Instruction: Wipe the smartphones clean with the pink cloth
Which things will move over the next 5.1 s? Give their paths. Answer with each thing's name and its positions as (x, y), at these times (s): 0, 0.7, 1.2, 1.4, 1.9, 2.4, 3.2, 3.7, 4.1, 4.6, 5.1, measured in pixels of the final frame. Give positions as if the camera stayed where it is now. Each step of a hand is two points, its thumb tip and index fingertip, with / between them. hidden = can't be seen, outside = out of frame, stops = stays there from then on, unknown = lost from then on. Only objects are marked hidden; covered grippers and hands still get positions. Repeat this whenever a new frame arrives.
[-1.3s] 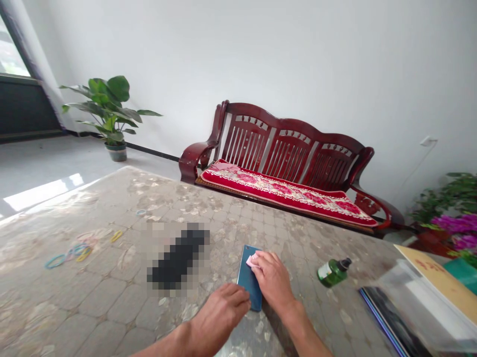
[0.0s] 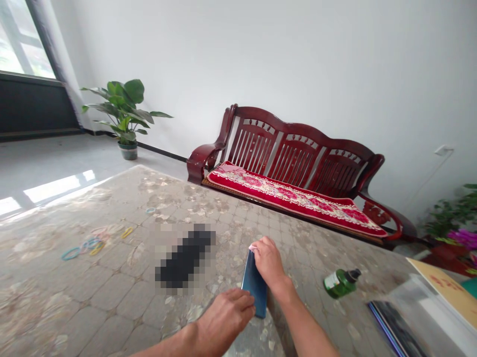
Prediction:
small pink cloth: (253, 248) (249, 255) (246, 266) (253, 249) (256, 252) (262, 253) (261, 277) (260, 277) (256, 258) (250, 260) (250, 256)
right hand: (257, 249)/(250, 253) (255, 255)/(246, 258) (252, 265)/(244, 269) (257, 250)/(250, 255) (260, 253)/(254, 258) (265, 254)/(259, 258) (265, 277)/(258, 281) (265, 278)/(257, 282) (262, 260)/(255, 263) (255, 258)/(248, 261) (254, 257)/(247, 262)

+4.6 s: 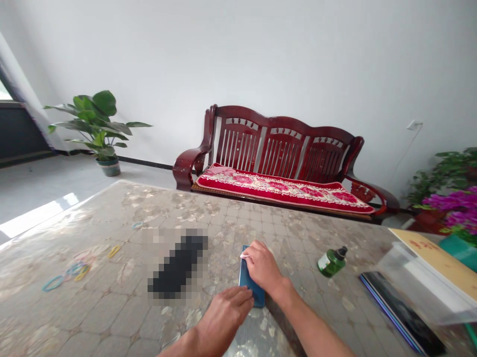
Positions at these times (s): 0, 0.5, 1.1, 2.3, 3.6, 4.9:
teal blue smartphone: (252, 277) (252, 278) (251, 276) (252, 275) (242, 268) (244, 271)
small pink cloth: (244, 256) (244, 252) (248, 260) (263, 277) (274, 265) (249, 243)
left hand: (250, 307)/(256, 311) (248, 307)/(256, 310) (247, 307)/(255, 311) (241, 300)/(251, 308) (233, 302)/(238, 272) (236, 301)/(245, 292)
right hand: (249, 253)/(243, 257) (248, 253)/(241, 258) (252, 258)/(246, 265) (261, 279)/(259, 282) (272, 260)/(269, 264) (253, 244)/(246, 247)

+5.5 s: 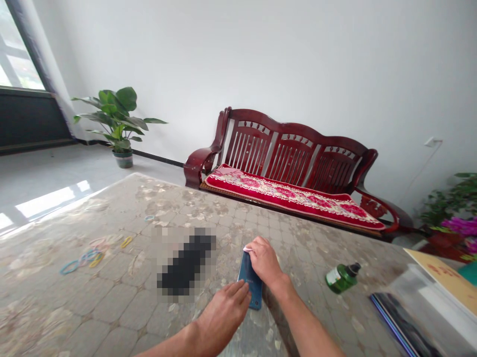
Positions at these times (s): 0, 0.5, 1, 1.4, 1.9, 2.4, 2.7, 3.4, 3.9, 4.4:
small pink cloth: (247, 249) (246, 251) (246, 252) (238, 264) (243, 245) (260, 246) (266, 262) (256, 255) (250, 245) (247, 244)
right hand: (252, 249)/(245, 253) (251, 250)/(243, 254) (250, 252)/(244, 257) (242, 266)/(238, 275) (248, 246)/(242, 252) (264, 247)/(259, 252) (268, 262)/(261, 262) (261, 256)/(254, 259) (255, 247)/(248, 251) (253, 244)/(245, 248)

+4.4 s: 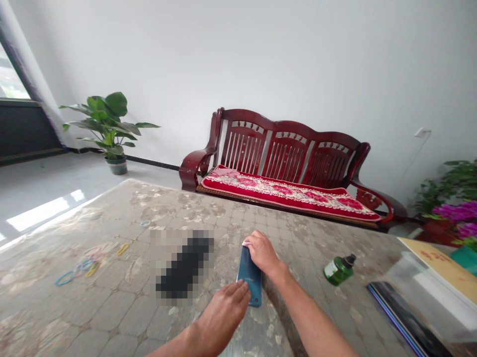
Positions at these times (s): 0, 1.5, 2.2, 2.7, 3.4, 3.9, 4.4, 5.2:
small pink cloth: (245, 243) (256, 249) (276, 262) (279, 260) (276, 260) (261, 269) (256, 265) (249, 245)
left hand: (241, 308)/(251, 296) (239, 304)/(251, 299) (238, 268)/(259, 266) (234, 264)/(255, 251) (244, 312)/(248, 278) (246, 301)/(253, 301) (250, 300)/(256, 303) (246, 308)/(257, 298)
right hand: (250, 243)/(243, 247) (256, 250)/(250, 254) (276, 260)/(272, 258) (278, 257)/(274, 254) (277, 257)/(272, 253) (265, 271)/(256, 273) (261, 263)/(253, 267) (254, 245)/(246, 250)

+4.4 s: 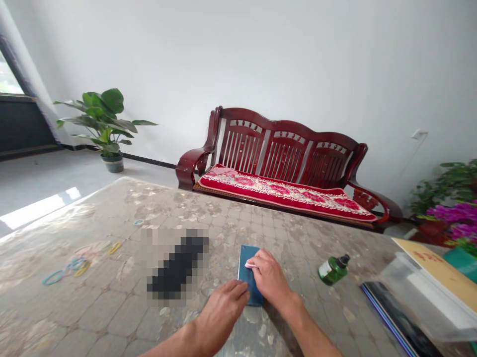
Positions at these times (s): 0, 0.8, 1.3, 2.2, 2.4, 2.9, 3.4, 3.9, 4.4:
small pink cloth: (250, 265) (244, 245) (241, 245) (245, 242) (252, 244) (264, 255) (255, 260) (252, 256) (245, 255)
right hand: (255, 263)/(247, 267) (249, 245)/(241, 250) (247, 245)/(239, 250) (250, 241)/(243, 247) (255, 243)/(250, 250) (269, 257)/(262, 262) (261, 256)/(254, 262) (257, 256)/(249, 260) (252, 255)/(243, 258)

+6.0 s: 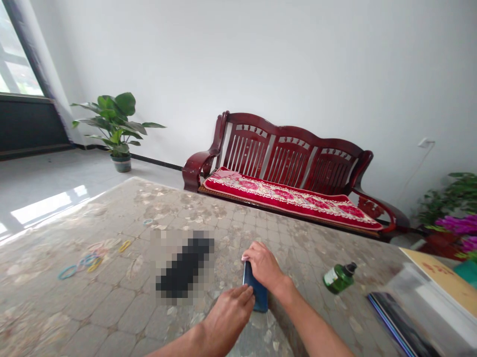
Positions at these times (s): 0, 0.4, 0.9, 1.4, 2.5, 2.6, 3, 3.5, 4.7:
small pink cloth: (244, 258) (249, 265) (252, 264) (257, 269) (259, 281) (264, 275) (281, 263) (285, 262) (258, 252)
left hand: (244, 309)/(255, 302) (243, 312)/(254, 302) (243, 310)/(256, 303) (242, 309)/(255, 302) (245, 307)/(254, 309) (245, 308)/(256, 306) (242, 280)/(256, 284) (238, 272)/(260, 258) (244, 305)/(253, 300)
right hand: (250, 256)/(243, 262) (255, 262)/(248, 267) (257, 261)/(249, 266) (262, 269)/(253, 272) (263, 280)/(255, 284) (263, 276)/(259, 279) (282, 262)/(279, 258) (284, 258)/(280, 257) (263, 252)/(255, 256)

